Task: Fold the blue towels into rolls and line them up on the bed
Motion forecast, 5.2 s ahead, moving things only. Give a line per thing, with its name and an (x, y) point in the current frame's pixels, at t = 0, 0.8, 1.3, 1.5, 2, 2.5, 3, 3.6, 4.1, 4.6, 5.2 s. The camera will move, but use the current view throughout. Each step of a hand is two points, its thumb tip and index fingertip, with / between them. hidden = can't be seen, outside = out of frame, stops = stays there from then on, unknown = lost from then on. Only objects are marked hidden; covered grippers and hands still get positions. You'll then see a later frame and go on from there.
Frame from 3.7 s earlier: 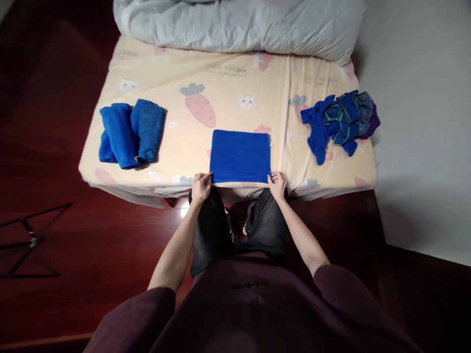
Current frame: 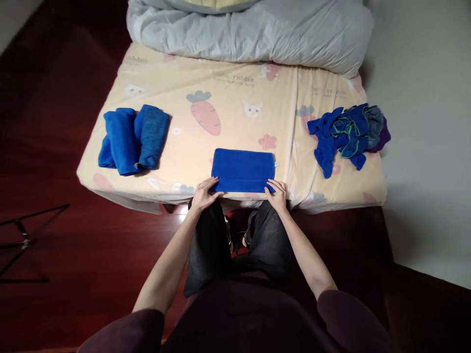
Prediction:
blue towel: (243, 171) (242, 170) (242, 171) (241, 174) (240, 178) (240, 177) (240, 177) (241, 177) (240, 177) (241, 181) (240, 185)
left hand: (222, 191)/(220, 181) (208, 188)/(214, 179) (209, 184)/(210, 179) (208, 182)/(209, 182) (208, 181)/(209, 180) (210, 181)/(209, 178) (210, 182)/(209, 178) (219, 188)/(216, 176) (211, 188)/(214, 177) (208, 182)/(207, 176) (207, 180)/(207, 178)
right hand: (267, 188)/(265, 183) (272, 188)/(269, 181) (272, 186)/(271, 183) (271, 184)/(271, 187) (271, 183)/(271, 189) (271, 184)/(271, 191) (272, 184)/(271, 183) (266, 190)/(264, 182) (271, 189)/(267, 181) (272, 184)/(271, 182) (272, 183)/(273, 180)

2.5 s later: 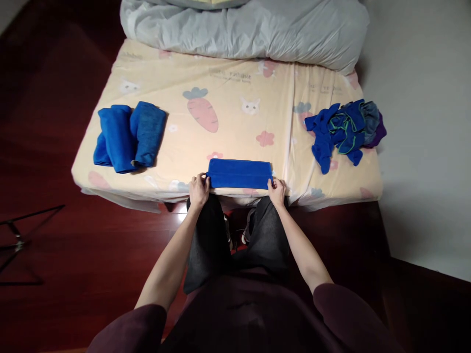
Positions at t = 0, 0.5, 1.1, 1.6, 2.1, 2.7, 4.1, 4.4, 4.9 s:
blue towel: (239, 174) (239, 174) (240, 174) (239, 173) (240, 177) (239, 181) (239, 181) (239, 179) (245, 156)
left hand: (209, 178)/(207, 175) (209, 179)/(208, 175) (218, 185)/(215, 172) (210, 185)/(213, 174) (207, 179)/(205, 173) (205, 177)/(206, 175) (227, 183)/(229, 188) (217, 168)/(221, 172) (243, 157)/(236, 149)
right hand: (269, 180)/(270, 187) (270, 181)/(270, 180) (265, 186)/(263, 178) (270, 185)/(266, 177) (270, 180)/(270, 178) (271, 180)/(272, 176) (271, 180)/(269, 179) (272, 183)/(269, 180) (232, 168)/(243, 152)

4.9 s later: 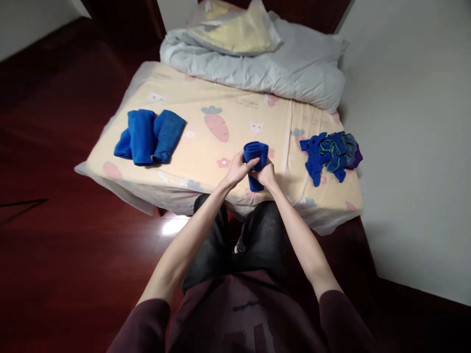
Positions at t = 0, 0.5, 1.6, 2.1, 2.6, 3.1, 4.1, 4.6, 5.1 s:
blue towel: (255, 160) (217, 138) (182, 135) stops
blue towel: (313, 157) (313, 157) (313, 157) (313, 157) (313, 157) (313, 157) (313, 157) (314, 154) (297, 160)
left hand: (257, 158)/(252, 152) (217, 173)/(206, 157) (191, 163)/(180, 154) (191, 165)/(182, 157) (193, 163)/(173, 152) (194, 174)/(187, 162) (215, 152)/(212, 146) unknown
right hand: (245, 168)/(254, 157) (189, 138)/(201, 138) (148, 124)/(162, 122) (147, 124)/(162, 121) unknown

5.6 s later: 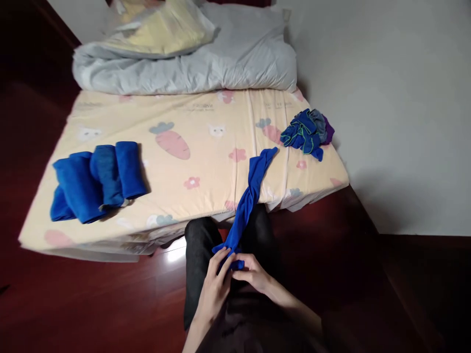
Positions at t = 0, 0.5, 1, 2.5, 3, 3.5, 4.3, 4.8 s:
blue towel: (247, 203) (250, 237) (263, 237) (187, 286) (189, 290) (173, 315) (190, 239) (223, 230)
left hand: (222, 272)/(235, 253) (217, 304)/(230, 292) (237, 316)/(257, 298) unknown
right hand: (230, 275)/(227, 266) (235, 306)/(235, 297) (249, 297)/(245, 303) (277, 277)/(274, 280) (300, 287)/(296, 284) (296, 290)/(299, 291) (347, 213)/(342, 210) (329, 191)/(329, 191)

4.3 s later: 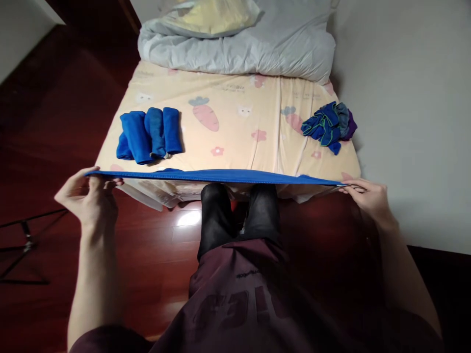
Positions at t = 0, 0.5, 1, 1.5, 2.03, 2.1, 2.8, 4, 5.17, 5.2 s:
blue towel: (221, 176) (241, 183) (244, 118) (247, 144) (248, 148) stops
left hand: (103, 172)/(100, 170) (151, 156)/(146, 161) (149, 89)/(147, 92) (182, 161)/(186, 160) (184, 170)/(188, 172) (183, 173)/(187, 174) (233, 151)/(231, 142) (199, 159)/(193, 150) (225, 158)/(225, 148) (228, 156)/(228, 147)
right hand: (345, 186)/(342, 185) (335, 172)/(335, 171) (340, 118)/(341, 115) (304, 164)/(300, 163) (303, 171)/(300, 171) (304, 172)/(300, 173) (234, 152)/(232, 145) (283, 158)/(285, 151) (293, 157)/(298, 151) (293, 157)/(298, 151)

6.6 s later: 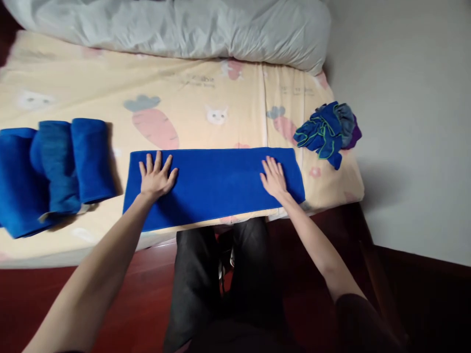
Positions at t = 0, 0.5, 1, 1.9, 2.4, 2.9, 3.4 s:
left hand: (177, 169)/(170, 156) (176, 168)/(167, 155) (167, 190)/(157, 177) unknown
right hand: (261, 174)/(262, 161) (269, 159)/(273, 149) (286, 182)/(290, 171) (265, 253)/(267, 238) (251, 266)/(256, 247) (239, 254)/(236, 244) (231, 218)/(230, 218)

